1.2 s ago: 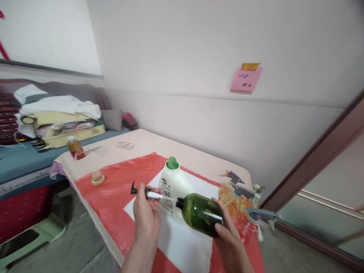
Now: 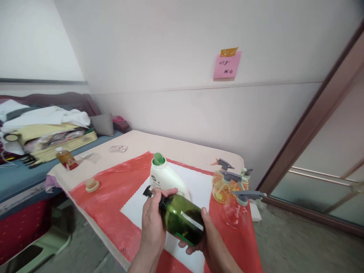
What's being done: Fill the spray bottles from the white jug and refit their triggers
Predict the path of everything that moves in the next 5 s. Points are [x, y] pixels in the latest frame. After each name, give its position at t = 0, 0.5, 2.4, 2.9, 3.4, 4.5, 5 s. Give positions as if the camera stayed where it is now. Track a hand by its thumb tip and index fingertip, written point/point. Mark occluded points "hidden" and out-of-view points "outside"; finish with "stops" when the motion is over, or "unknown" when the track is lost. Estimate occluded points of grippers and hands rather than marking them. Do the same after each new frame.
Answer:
dark green bottle: [183, 219] [178, 218] [190, 217] [155, 180] [142, 167] hidden [142, 169]
black pump head: [152, 194] [148, 192] [163, 184] [148, 165] [142, 157] hidden [141, 157]
clear pink spray bottle: [235, 215] [235, 215] [235, 215] [235, 215] [235, 215] hidden [202, 215]
gray and mint spray trigger: [247, 196] [247, 196] [247, 196] [247, 196] [247, 196] hidden [177, 178]
left hand: [159, 190]/[165, 198] [155, 187]/[160, 193] [180, 227]/[176, 189] unknown

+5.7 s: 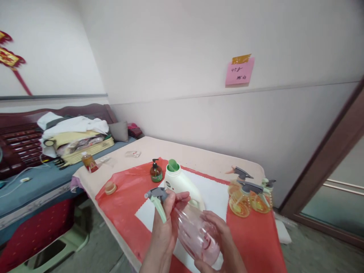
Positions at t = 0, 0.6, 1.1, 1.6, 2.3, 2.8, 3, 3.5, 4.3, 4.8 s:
clear pink spray bottle: [197, 236] [196, 229] [199, 225] [213, 203] [193, 163] [182, 150] [178, 149] [177, 149] [210, 209] [204, 219]
gray and mint spray trigger: [157, 196] [157, 195] [145, 195] [123, 196] [126, 193] [124, 193] [123, 193] [126, 193] [135, 195] [161, 199]
left hand: [172, 191]/[175, 195] [171, 191]/[175, 196] [160, 186]/[164, 193] [131, 186]/[141, 191] [134, 186]/[143, 188] [131, 185]/[140, 187] [130, 186]/[140, 188] [134, 185]/[143, 188] [141, 187]/[150, 189] [172, 192]/[183, 192]
right hand: [198, 254]/[207, 218] [203, 247]/[209, 211] [203, 246]/[213, 213] [228, 212]/[227, 192] [191, 167]/[196, 149] [174, 144]/[183, 132] [169, 142]/[177, 130] [167, 147]/[174, 132] [228, 207]/[222, 195] [227, 231]/[223, 204]

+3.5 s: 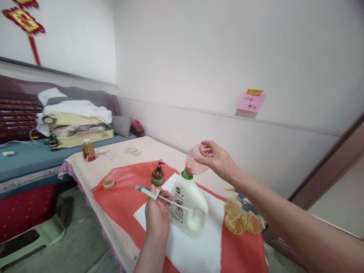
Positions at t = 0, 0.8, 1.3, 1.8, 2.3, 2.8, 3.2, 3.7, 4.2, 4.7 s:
clear pink spray bottle: [197, 159] [214, 221] [210, 230] [207, 231] [203, 233] [195, 231] [200, 242] [196, 233] [196, 242] [193, 238]
gray and mint spray trigger: [148, 192] [148, 196] [172, 203] [169, 203] [168, 203] [163, 202] [168, 200] [164, 198] stops
left hand: [153, 185]/[161, 190] [158, 188]/[165, 192] [190, 199]/[198, 201] [187, 199]/[195, 200] [187, 199]/[196, 204] [183, 197]/[185, 204] [187, 199]/[187, 205] [183, 196]/[184, 202] [186, 196]/[188, 203] [182, 195]/[185, 202]
right hand: [196, 156]/[200, 144] [240, 222]/[230, 210] [243, 243]/[233, 219] [241, 247]/[231, 221] [238, 240]/[222, 225] [221, 243]/[215, 219] [227, 233]/[207, 224] [214, 250]/[213, 218] [218, 238]/[201, 229] [224, 239]/[204, 223]

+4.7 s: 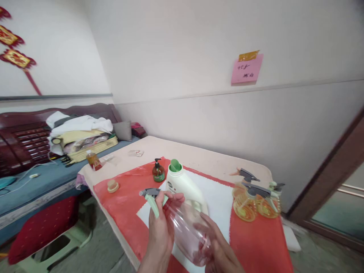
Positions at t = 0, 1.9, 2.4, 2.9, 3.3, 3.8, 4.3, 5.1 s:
clear pink spray bottle: [189, 233] hidden [146, 178] stops
gray and mint spray trigger: [151, 194] hidden [143, 165] stops
ribbed yellow spray bottle: [245, 207] [245, 207] [245, 207] [241, 214] [237, 222] [199, 253] [193, 240] [216, 198]
gray spray trigger with pale nozzle: [258, 191] [258, 191] [258, 191] [241, 194] [218, 198] [163, 199] [151, 200] [124, 195]
right hand: [213, 232]/[200, 216] [218, 214]/[215, 218] [294, 218]/[292, 221] [336, 225]/[319, 226] [287, 218]/[267, 215] [217, 246]/[198, 230] [208, 252]/[197, 226] [225, 205]/[228, 189]

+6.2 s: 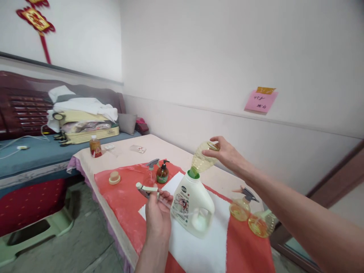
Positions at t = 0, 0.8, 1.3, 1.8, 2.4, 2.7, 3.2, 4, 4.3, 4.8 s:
ribbed yellow spray bottle: [204, 157] [224, 189] [225, 224] [219, 231] [215, 232] [208, 230] [204, 231] [210, 230] [164, 193] [141, 184]
gray spray trigger with pale nozzle: [147, 190] [153, 190] [156, 191] [169, 196] [188, 203] [185, 202] [183, 201] [193, 190] [145, 177] [142, 169]
left hand: [158, 186]/[159, 192] [162, 186]/[163, 192] [162, 186]/[165, 193] [171, 190]/[177, 198] [193, 199]/[196, 207] [189, 198]/[191, 205] [188, 196]/[189, 203] [199, 199]/[198, 198] [157, 180]/[152, 177] [145, 171]/[141, 170]
right hand: [203, 150]/[210, 141] [229, 188]/[232, 180] [248, 229]/[237, 215] [242, 241]/[231, 221] [233, 246]/[221, 224] [228, 243]/[216, 220] [222, 247]/[213, 219] [218, 253]/[218, 222] [235, 231]/[230, 217] [237, 225]/[231, 219]

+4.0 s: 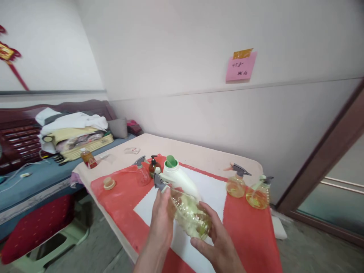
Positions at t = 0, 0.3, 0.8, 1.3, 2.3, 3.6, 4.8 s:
ribbed yellow spray bottle: [191, 215] [141, 189] [132, 185] stops
gray spray trigger with pale nozzle: [160, 180] [108, 178] [127, 170] stops
ribbed yellow spray bottle: [258, 197] [258, 197] [258, 197] [258, 197] hidden [192, 237] [209, 209]
gray spray trigger with pale nozzle: [266, 180] [266, 180] [266, 180] [266, 180] hidden [157, 195] [118, 192]
left hand: [170, 188]/[174, 187] [127, 178]/[125, 177] [132, 172]/[129, 172] [129, 181]/[118, 180] [221, 223]/[214, 208] [167, 197]/[172, 199] [127, 190]/[135, 192]
right hand: [194, 237]/[200, 205] [211, 212]/[212, 198] [215, 205]/[215, 200] [227, 205]/[224, 200] unknown

